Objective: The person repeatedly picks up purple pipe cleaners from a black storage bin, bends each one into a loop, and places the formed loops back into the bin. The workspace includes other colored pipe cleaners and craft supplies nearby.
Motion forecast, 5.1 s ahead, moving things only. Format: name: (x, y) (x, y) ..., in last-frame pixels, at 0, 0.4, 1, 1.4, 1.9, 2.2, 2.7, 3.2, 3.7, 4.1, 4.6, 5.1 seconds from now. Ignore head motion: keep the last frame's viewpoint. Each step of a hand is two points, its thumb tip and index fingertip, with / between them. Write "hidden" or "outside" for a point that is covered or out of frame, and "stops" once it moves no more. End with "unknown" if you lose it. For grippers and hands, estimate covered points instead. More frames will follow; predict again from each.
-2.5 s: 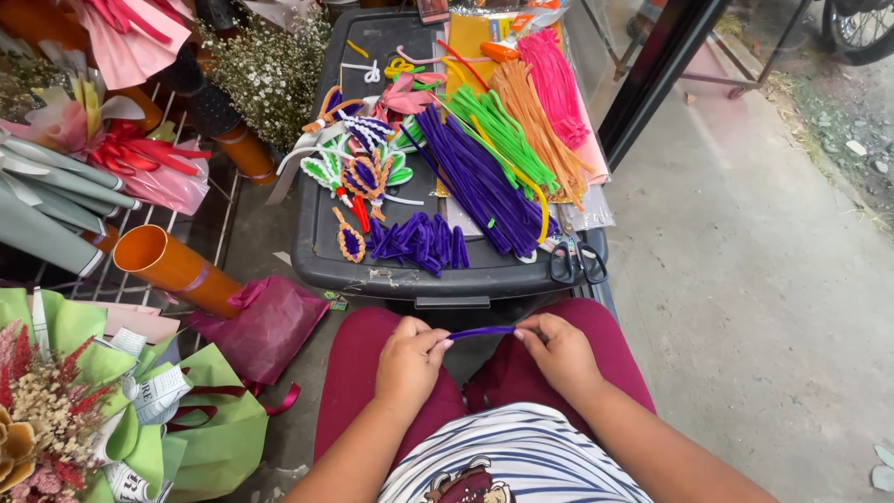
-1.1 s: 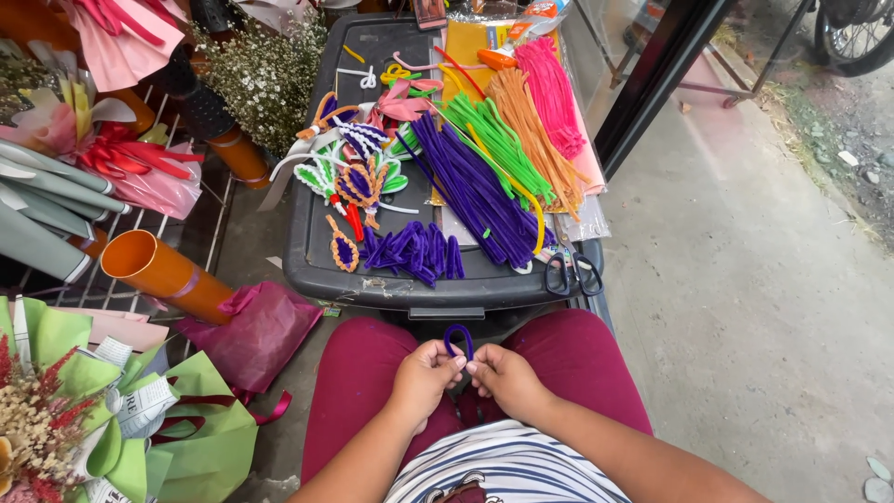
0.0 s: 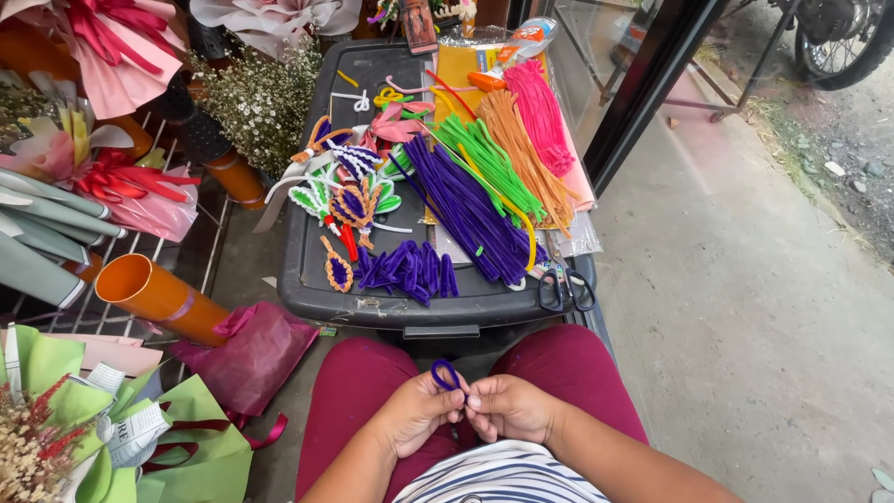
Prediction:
purple pipe cleaner: (444, 372) (450, 381) (451, 382) (453, 385) (444, 332) (452, 269) (452, 263) (452, 263) (465, 267) (472, 270) (425, 339) (429, 359)
left hand: (464, 396)/(466, 390) (445, 373)/(448, 374) (440, 371)/(448, 373) (435, 361)/(446, 365) (406, 340)/(425, 332) (411, 342)/(427, 334) (418, 341)/(437, 337) (422, 344)/(440, 340) (431, 345)/(441, 339) (434, 345)/(443, 340) (431, 342)/(430, 334) (431, 343)/(433, 335)
right hand: (469, 402)/(472, 413) (472, 399)/(481, 410) (472, 399)/(481, 410) (474, 399)/(473, 409) (469, 327)/(468, 336) (467, 272)/(460, 282) (467, 298)/(465, 297) (446, 296)/(446, 283) (468, 293)/(470, 272) (477, 284)/(483, 270) (439, 357)/(439, 349) (463, 295)/(465, 293)

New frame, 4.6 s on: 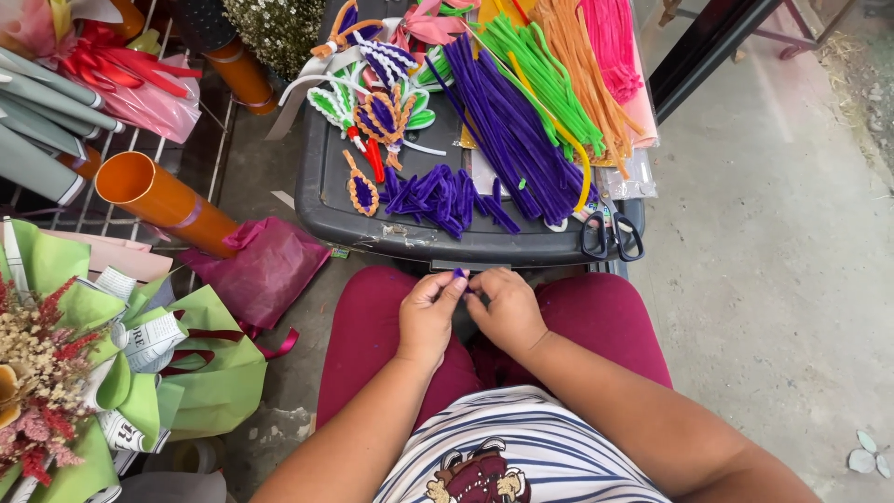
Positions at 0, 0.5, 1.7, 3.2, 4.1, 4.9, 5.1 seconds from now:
purple pipe cleaner: (460, 277) (462, 298) (481, 320) (481, 325) (478, 325) (462, 291) (465, 295)
purple pipe cleaner: (501, 217) (494, 213) (485, 304) (502, 281) (482, 315) hidden hidden
left hand: (464, 280)/(464, 272) (462, 281)/(465, 272) (486, 304)/(485, 300) (492, 311)/(492, 304) (485, 301)/(484, 298) (459, 279)/(468, 274) (463, 281)/(472, 277)
right hand: (469, 295)/(470, 288) (498, 232)/(500, 231) (488, 309)/(479, 282) (518, 258)/(523, 251) (490, 298)/(482, 290) (478, 324)/(475, 308) (493, 245)/(492, 228)

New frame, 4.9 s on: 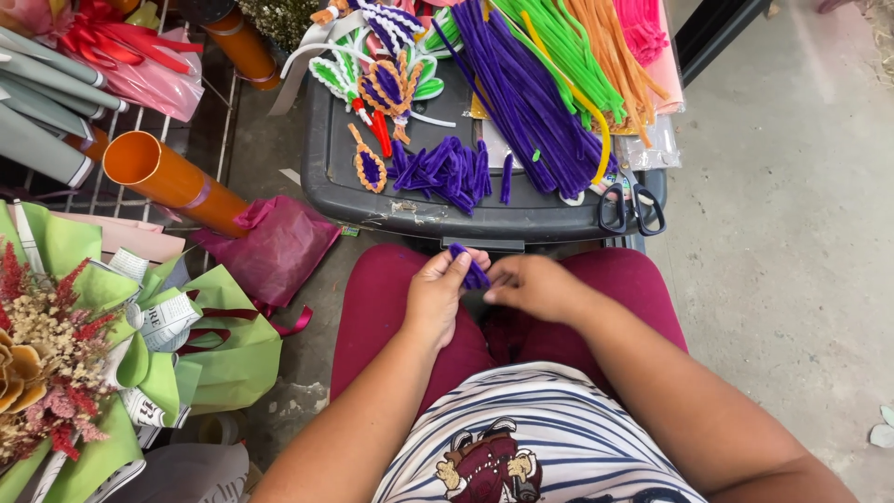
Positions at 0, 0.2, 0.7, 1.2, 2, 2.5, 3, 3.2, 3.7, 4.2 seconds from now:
purple pipe cleaner: (471, 268) (474, 272) (478, 274) (490, 289) (498, 298) (498, 301) (498, 305) (497, 302) (498, 301) (478, 276)
purple pipe cleaner: (506, 177) (506, 177) (513, 178) (488, 262) (502, 278) (510, 256) (506, 264) (501, 275) (497, 287) hidden
left hand: (468, 255)/(477, 250) (473, 257)/(482, 253) (479, 261)/(487, 256) (493, 272)/(498, 266) (503, 287)/(505, 283) (506, 284)/(507, 283) (506, 284)/(508, 284) (502, 285)/(504, 285) (500, 284)/(502, 285) (480, 260)/(486, 254)
right hand: (489, 301)/(485, 285) (503, 220)/(502, 202) (521, 204)/(511, 197) (511, 258)/(508, 241) (506, 270)/(504, 261) (520, 230)/(521, 218) (504, 239)/(504, 230) (496, 255)/(497, 246) (502, 267)/(494, 265) (482, 275)/(468, 272)

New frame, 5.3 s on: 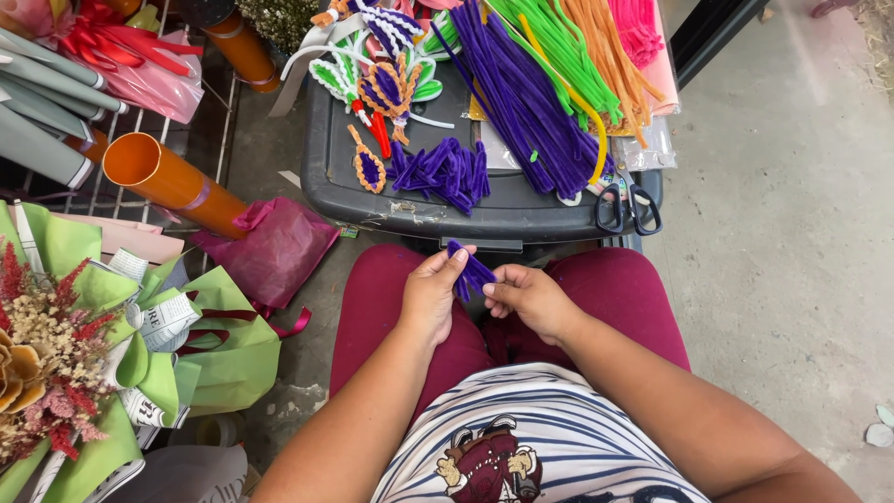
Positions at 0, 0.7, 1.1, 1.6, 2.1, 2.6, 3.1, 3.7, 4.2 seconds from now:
purple pipe cleaner: (469, 272) (469, 275) (475, 280) (487, 298) (494, 301) stops
purple pipe cleaner: (483, 170) (483, 170) (494, 191) (487, 267) (501, 268) (503, 269) (509, 251) (495, 281) hidden
left hand: (466, 253)/(470, 246) (468, 255)/(476, 251) (477, 261)/(481, 258) (498, 280)/(501, 278) (499, 288)/(502, 286) (501, 283)/(503, 287) (509, 290)/(512, 291) (499, 287)/(502, 286) (498, 288)/(500, 287)
right hand: (484, 289)/(485, 291) (482, 208)/(473, 186) (500, 223)/(501, 214) (506, 268)/(500, 251) (509, 266)/(503, 260) (508, 270)/(509, 261) (517, 235)/(522, 217) (502, 268)/(495, 261) (503, 273)/(492, 267)

